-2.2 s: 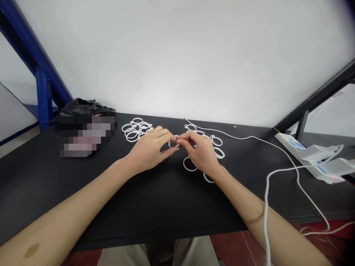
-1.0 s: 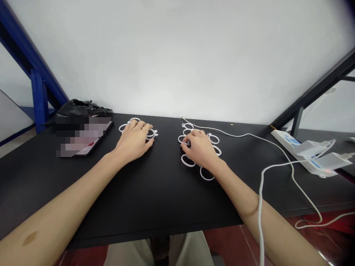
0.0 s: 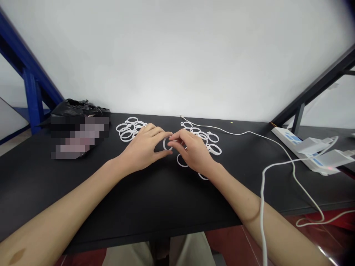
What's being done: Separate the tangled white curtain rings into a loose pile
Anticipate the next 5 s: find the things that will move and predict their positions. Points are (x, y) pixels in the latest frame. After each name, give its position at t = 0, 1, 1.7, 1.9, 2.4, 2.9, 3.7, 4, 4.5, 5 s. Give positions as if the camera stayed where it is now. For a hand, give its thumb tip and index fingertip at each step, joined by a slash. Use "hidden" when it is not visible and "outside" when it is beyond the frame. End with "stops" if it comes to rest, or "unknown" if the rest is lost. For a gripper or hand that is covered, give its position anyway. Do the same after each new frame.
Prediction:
white curtain ring: (184, 160) (185, 159) (172, 147) (169, 145) (169, 144) hidden hidden hidden hidden hidden
white curtain ring: hidden hidden hidden hidden hidden (188, 132) (174, 137) (170, 138) (171, 141) (168, 141)
left hand: (172, 151)/(171, 139) (137, 125)/(130, 118) (175, 153)/(175, 144) (173, 150)/(174, 141) (172, 149)/(173, 137) (141, 131)/(139, 121) (167, 145)/(172, 137) (168, 142)/(168, 144) (173, 150)/(171, 148) (169, 148)/(173, 135)
right hand: (170, 143)/(170, 143) (181, 150)/(181, 150) (174, 141)/(175, 143) (173, 140)/(171, 140) (172, 138)/(172, 137) (187, 135)/(189, 130) (180, 141)/(174, 140) (175, 139)/(172, 133) (175, 136)/(179, 140) (172, 140)/(176, 142)

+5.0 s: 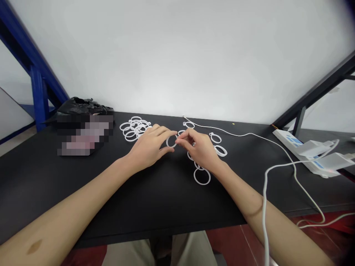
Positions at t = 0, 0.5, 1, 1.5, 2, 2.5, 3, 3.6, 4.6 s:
white curtain ring: (172, 140) (153, 126) hidden hidden hidden hidden hidden hidden hidden
white curtain ring: (183, 134) (183, 134) (181, 138) (173, 140) (175, 145) hidden hidden hidden hidden
white curtain ring: hidden hidden hidden hidden hidden (189, 138) (188, 138) (178, 139) (179, 141)
left hand: (173, 148)/(176, 135) (156, 131)/(154, 120) (155, 131)/(156, 121) (174, 146)/(174, 134) (177, 150)/(179, 139) (155, 127)/(152, 118) (159, 131)/(159, 124) (172, 140)/(172, 141) (177, 145)/(177, 147)
right hand: (176, 140)/(179, 142) (186, 140)/(187, 137) (188, 138)/(187, 139) (178, 140)/(176, 137) (178, 141)/(180, 145) (184, 139)/(185, 134) (188, 141)/(189, 143) (181, 133)/(179, 134) (180, 133)/(182, 140)

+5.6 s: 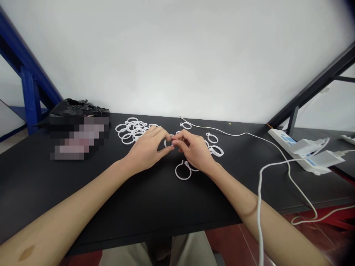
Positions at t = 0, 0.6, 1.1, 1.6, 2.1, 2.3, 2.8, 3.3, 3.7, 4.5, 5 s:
white curtain ring: (169, 143) (158, 133) (160, 133) hidden hidden hidden hidden hidden hidden hidden hidden
white curtain ring: (180, 134) (180, 134) (185, 139) (171, 136) (170, 142) (171, 142) (172, 143) (172, 144) (160, 137) hidden hidden
white curtain ring: (186, 126) (186, 126) (186, 126) (186, 126) (186, 126) (186, 126) (186, 126) (186, 126) (186, 126) (186, 126) (185, 135)
left hand: (172, 146)/(169, 143) (162, 138)/(159, 128) (158, 136)/(159, 124) (174, 146)/(171, 126) (175, 147)/(175, 136) (176, 148)/(176, 136) (176, 149)/(175, 138) (178, 149)/(174, 140) (163, 142)/(163, 131) (159, 143)/(165, 132) (160, 147)/(168, 134)
right hand: (174, 140)/(173, 142) (179, 140)/(181, 137) (183, 140)/(183, 140) (172, 139)/(172, 138) (172, 140)/(172, 141) (174, 139)/(173, 142) (175, 136)/(172, 140) (176, 137)/(174, 142) (183, 131)/(182, 129) (183, 134)/(185, 133) (186, 138)/(182, 140)

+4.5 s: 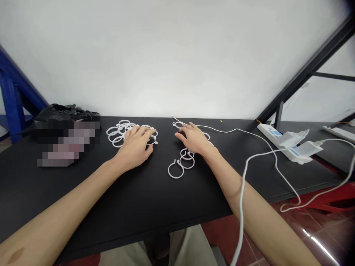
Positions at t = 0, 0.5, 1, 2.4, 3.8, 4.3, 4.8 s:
white curtain ring: (179, 125) (178, 134) (159, 131) hidden hidden hidden hidden
white curtain ring: (176, 171) (176, 171) (176, 171) (176, 171) (178, 174) (179, 170) (164, 160)
left hand: (152, 143)/(158, 132) (153, 147)/(161, 134) (162, 135)/(162, 135) (140, 141)/(146, 131) (175, 171)/(179, 168) (181, 172)/(168, 168) (162, 153)/(162, 156)
right hand: (176, 134)/(179, 132) (179, 137)/(176, 139) (163, 141)/(166, 141) (177, 129)/(176, 129) (181, 141)/(183, 138) (178, 137)/(181, 135) (169, 141)/(169, 143)

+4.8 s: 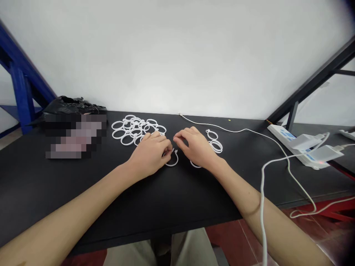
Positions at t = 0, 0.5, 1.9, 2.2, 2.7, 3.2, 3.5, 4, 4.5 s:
white curtain ring: (171, 158) (168, 145) (159, 136) hidden hidden hidden hidden hidden hidden
white curtain ring: hidden hidden hidden hidden (191, 140) (178, 143) (176, 143) (169, 137) (171, 141)
white curtain ring: hidden hidden hidden (194, 151) (194, 151) (181, 152) (180, 151) (179, 152) (184, 147)
left hand: (169, 151)/(168, 154) (166, 137)/(165, 138) (160, 142)/(163, 130) (150, 145)/(159, 133) (147, 147)/(163, 136) (174, 147)/(176, 140) (178, 150)/(177, 140) (171, 144)/(170, 131) (173, 147)/(171, 137)
right hand: (176, 139)/(175, 141) (172, 139)/(169, 136) (183, 129)/(184, 129) (188, 135)/(195, 138) (190, 133)/(190, 136) (180, 131)/(176, 131) (179, 132)/(176, 130) (175, 141)/(179, 150) (174, 136)/(172, 136)

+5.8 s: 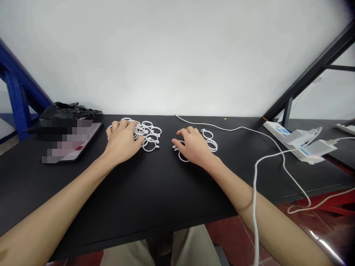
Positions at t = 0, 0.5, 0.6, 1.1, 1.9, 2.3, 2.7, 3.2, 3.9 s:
white curtain ring: (179, 146) (181, 145) (181, 144) (170, 140) (163, 140) (165, 144) (160, 139) hidden hidden
white curtain ring: (185, 155) (185, 155) (185, 155) (185, 155) (185, 155) (185, 155) (185, 155) (179, 154) (170, 145)
left hand: (142, 135)/(140, 124) (147, 138)/(152, 129) (152, 140)/(158, 133) (167, 147)/(167, 137) (167, 148)/(164, 135) (171, 151)/(167, 139) (166, 145)/(164, 134) (143, 133)/(141, 121) (172, 153)/(170, 138)
right hand: (175, 139)/(178, 134) (183, 140)/(179, 138) (182, 139)/(179, 140) (172, 133)/(169, 134) (171, 134)/(168, 137) (165, 138)/(168, 141) (167, 135)/(168, 133) (171, 146)/(179, 146) (168, 135)/(169, 135)

